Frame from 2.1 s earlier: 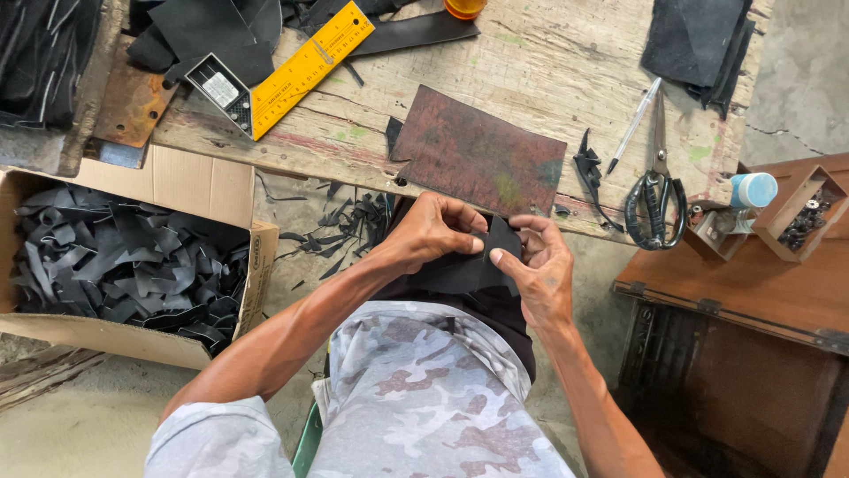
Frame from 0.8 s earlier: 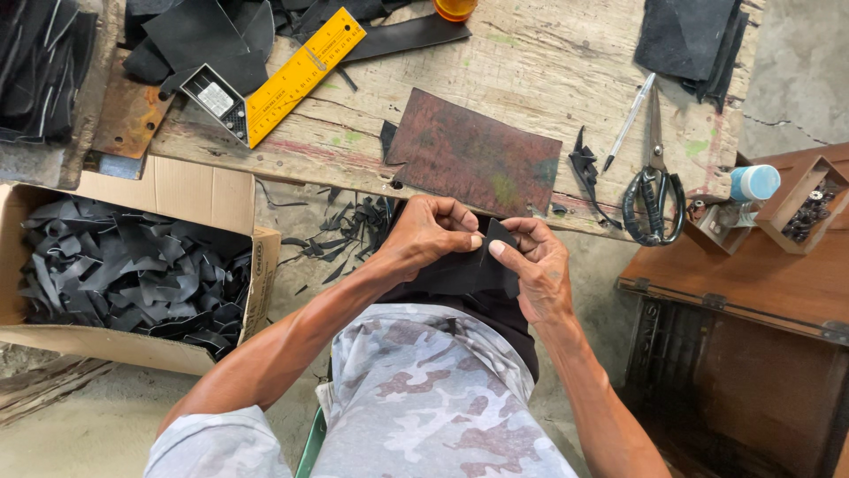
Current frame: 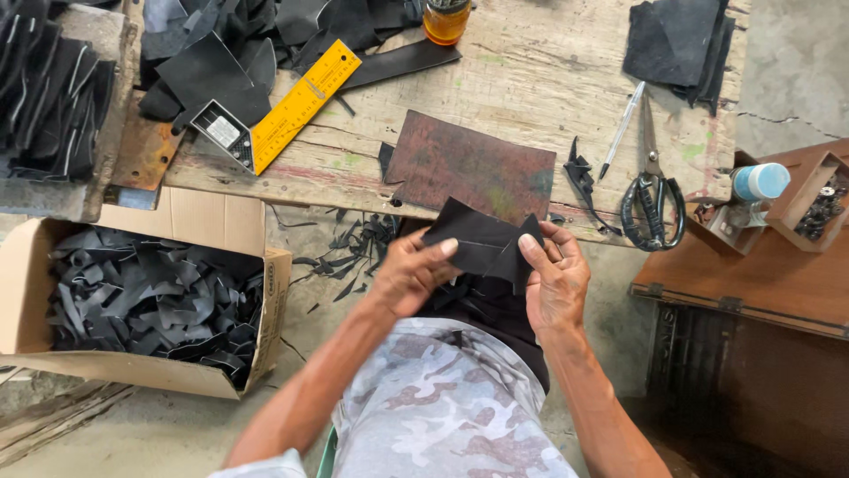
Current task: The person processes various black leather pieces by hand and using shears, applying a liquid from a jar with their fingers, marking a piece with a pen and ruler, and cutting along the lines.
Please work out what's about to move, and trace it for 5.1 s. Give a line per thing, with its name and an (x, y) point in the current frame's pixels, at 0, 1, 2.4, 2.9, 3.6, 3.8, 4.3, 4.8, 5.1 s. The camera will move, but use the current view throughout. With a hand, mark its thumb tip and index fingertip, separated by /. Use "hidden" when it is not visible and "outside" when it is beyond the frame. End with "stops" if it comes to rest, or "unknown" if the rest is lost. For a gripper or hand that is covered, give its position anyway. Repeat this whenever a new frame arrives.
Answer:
black leather piece with seam: (483, 246) (490, 222) (492, 162) (492, 165) (498, 168) stops
yellow try square ruler: (297, 110) (297, 110) (321, 85) (324, 76) (457, 182) (479, 185) stops
left hand: (454, 241)/(458, 231) (502, 233)/(497, 228) (331, 112)/(315, 57) (326, 83)/(320, 68) (456, 186)/(455, 133) (477, 186)/(482, 138) (472, 185)/(479, 138) stops
right hand: (526, 242)/(540, 222) (510, 246)/(503, 248) (497, 218)/(518, 179) (494, 220)/(518, 181) (516, 203)/(522, 183) (512, 206)/(517, 186) (518, 206)/(518, 188) (516, 212)/(513, 193) (510, 221)/(516, 189)

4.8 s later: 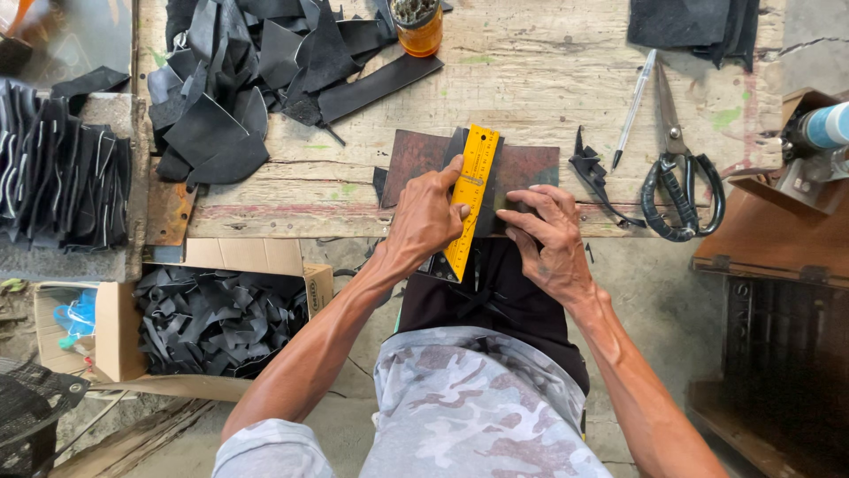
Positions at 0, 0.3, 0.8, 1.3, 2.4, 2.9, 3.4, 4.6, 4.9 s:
black leather piece with seam: (488, 187) (487, 189) (485, 186) (486, 180) (470, 180) stops
clear white pen: (634, 108) (634, 108) (634, 108) (634, 108) (634, 108) (638, 116) (665, 168) (543, 168) (532, 197)
left hand: (463, 208)/(458, 153) (461, 209)/(457, 157) (458, 198)/(454, 148) (459, 197)/(458, 147) (473, 198)/(468, 150) (474, 198)/(471, 152) (473, 197)/(471, 166) stops
right hand: (511, 233)/(502, 216) (507, 243)/(505, 210) (505, 218)/(502, 203) (500, 219)/(495, 204) (511, 213)/(514, 199) (619, 157)/(650, 124) (593, 164)/(605, 156) (516, 144)/(515, 140) (509, 171)/(510, 167)

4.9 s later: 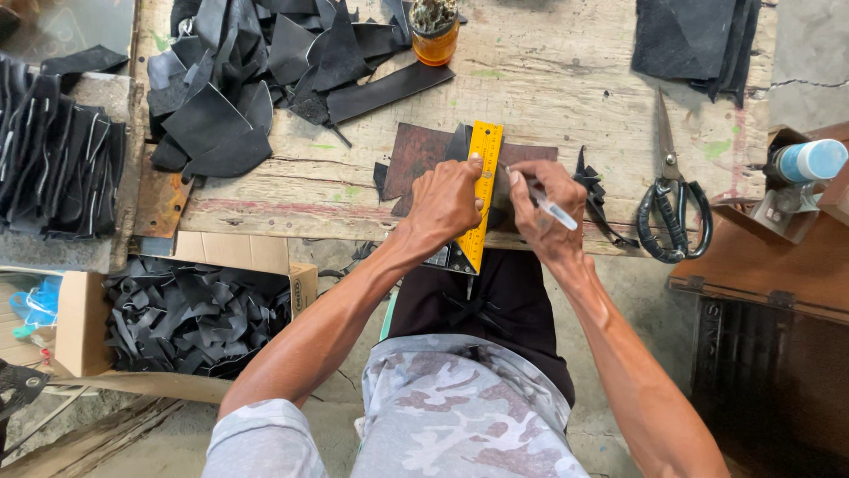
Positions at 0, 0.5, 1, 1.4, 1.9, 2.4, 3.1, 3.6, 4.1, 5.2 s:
yellow try square ruler: (480, 197) (479, 195) (481, 196) (480, 192) (480, 194) (480, 193) (474, 193) (427, 188) (438, 184) (434, 182)
clear white pen: (541, 199) (530, 259) (527, 278) (528, 273) (534, 262) (534, 261) (610, 295) (558, 290) (554, 287) (538, 256)
left hand: (476, 203)/(472, 170) (472, 201)/(470, 162) (476, 206)/(472, 160) (481, 212)/(467, 153) (480, 209)/(471, 158) (480, 209)/(472, 168) (469, 202)/(462, 153) (425, 195)/(418, 149) (435, 190)/(432, 151) (431, 184)/(431, 148)
right hand: (517, 174)/(517, 169) (507, 233)/(506, 226) (505, 249)/(504, 242) (506, 247)/(505, 240) (510, 235)/(510, 228) (509, 236)/(509, 229) (575, 263)/(567, 264) (534, 265)/(537, 250) (527, 261)/(529, 245) (508, 235)/(510, 220)

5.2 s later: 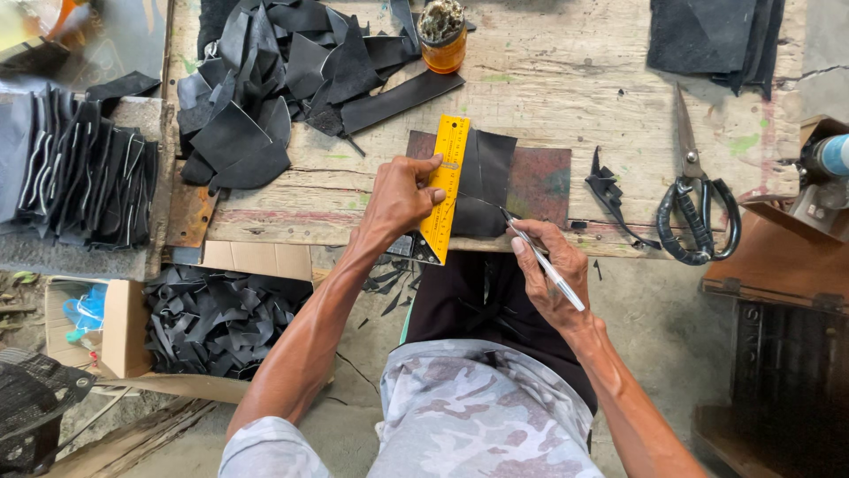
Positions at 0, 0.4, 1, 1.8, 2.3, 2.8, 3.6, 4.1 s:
clear white pen: (544, 262) (544, 262) (546, 261) (546, 260) (526, 164) (507, 157) (491, 236) (485, 252)
left hand: (440, 191)/(439, 155) (445, 194)/(442, 156) (448, 194)/(442, 157) (447, 192)/(448, 164) (448, 197)/(447, 173) stops
right hand: (516, 241)/(517, 225) (518, 241)/(520, 225) (520, 240)/(522, 224) (521, 241)/(523, 225) (500, 144)/(496, 139) (484, 142)/(484, 136) (472, 215)/(472, 212) (466, 230)/(468, 224)

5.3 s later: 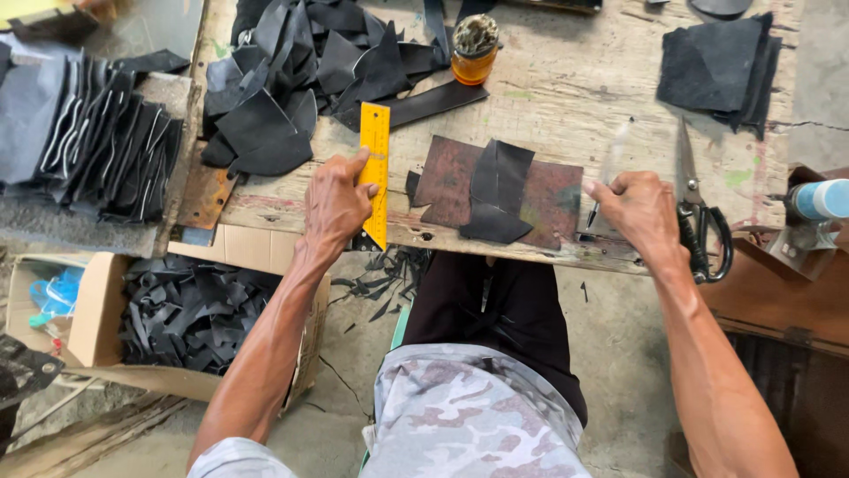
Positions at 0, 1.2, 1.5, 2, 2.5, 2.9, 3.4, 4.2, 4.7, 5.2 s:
black leather piece with seam: (497, 191) (475, 187) (467, 224) (459, 214) stops
clear white pen: (609, 173) (592, 163) stops
black-handled shears: (692, 207) (705, 244) (575, 288) (524, 339) (511, 307) (509, 304) (512, 303) (520, 306) stops
left hand: (376, 187)/(367, 145) (469, 204)/(467, 160) (470, 250)/(476, 205) (474, 241)/(466, 194) (477, 237)/(466, 189) (476, 236)/(464, 188) (481, 235)/(469, 187) stops
right hand: (588, 188)/(608, 208) (679, 305)/(664, 263) (543, 347)/(552, 322) (497, 371)/(518, 353) (480, 338)/(510, 326) (478, 335)/(507, 324) (481, 330)/(509, 325) (509, 333)/(515, 329) (513, 337)/(516, 337) (510, 331)/(518, 347)

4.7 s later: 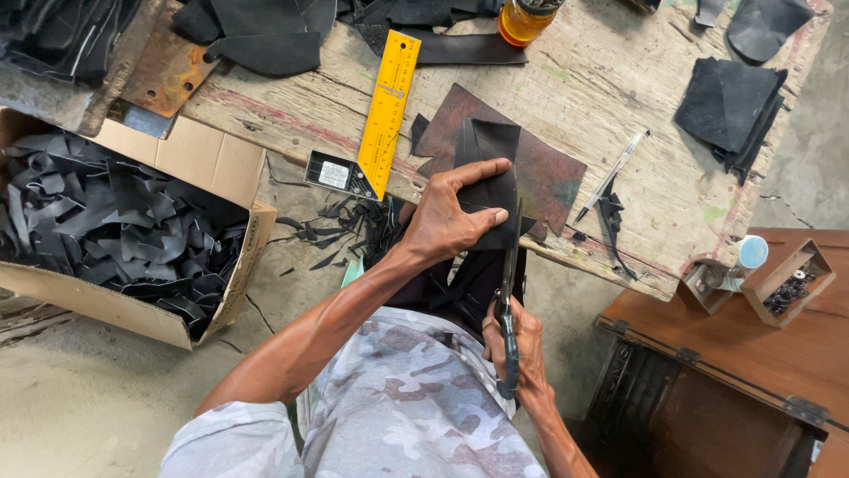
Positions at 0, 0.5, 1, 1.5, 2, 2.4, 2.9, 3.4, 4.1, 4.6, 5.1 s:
black leather piece with seam: (487, 186) (488, 186) (483, 189) (496, 212) (497, 213) (497, 214) (489, 227) (492, 241) (494, 248) stops
left hand: (503, 215)/(506, 164) (504, 216)/(508, 164) (502, 213)/(504, 164) (510, 224)/(510, 175) (511, 224)/(511, 174) (512, 224)/(511, 177) (505, 222)/(514, 168) (507, 240)/(517, 179) (509, 246)/(521, 192) stops
right hand: (490, 325)/(493, 325) (486, 318)/(491, 335) (479, 316)/(488, 331) (485, 309)/(492, 312) (491, 318)/(493, 322) (488, 316)/(490, 331) (482, 325)/(487, 342) (483, 320)/(484, 327) (483, 315)/(486, 313) (489, 323)/(488, 319) (491, 328)/(490, 331)

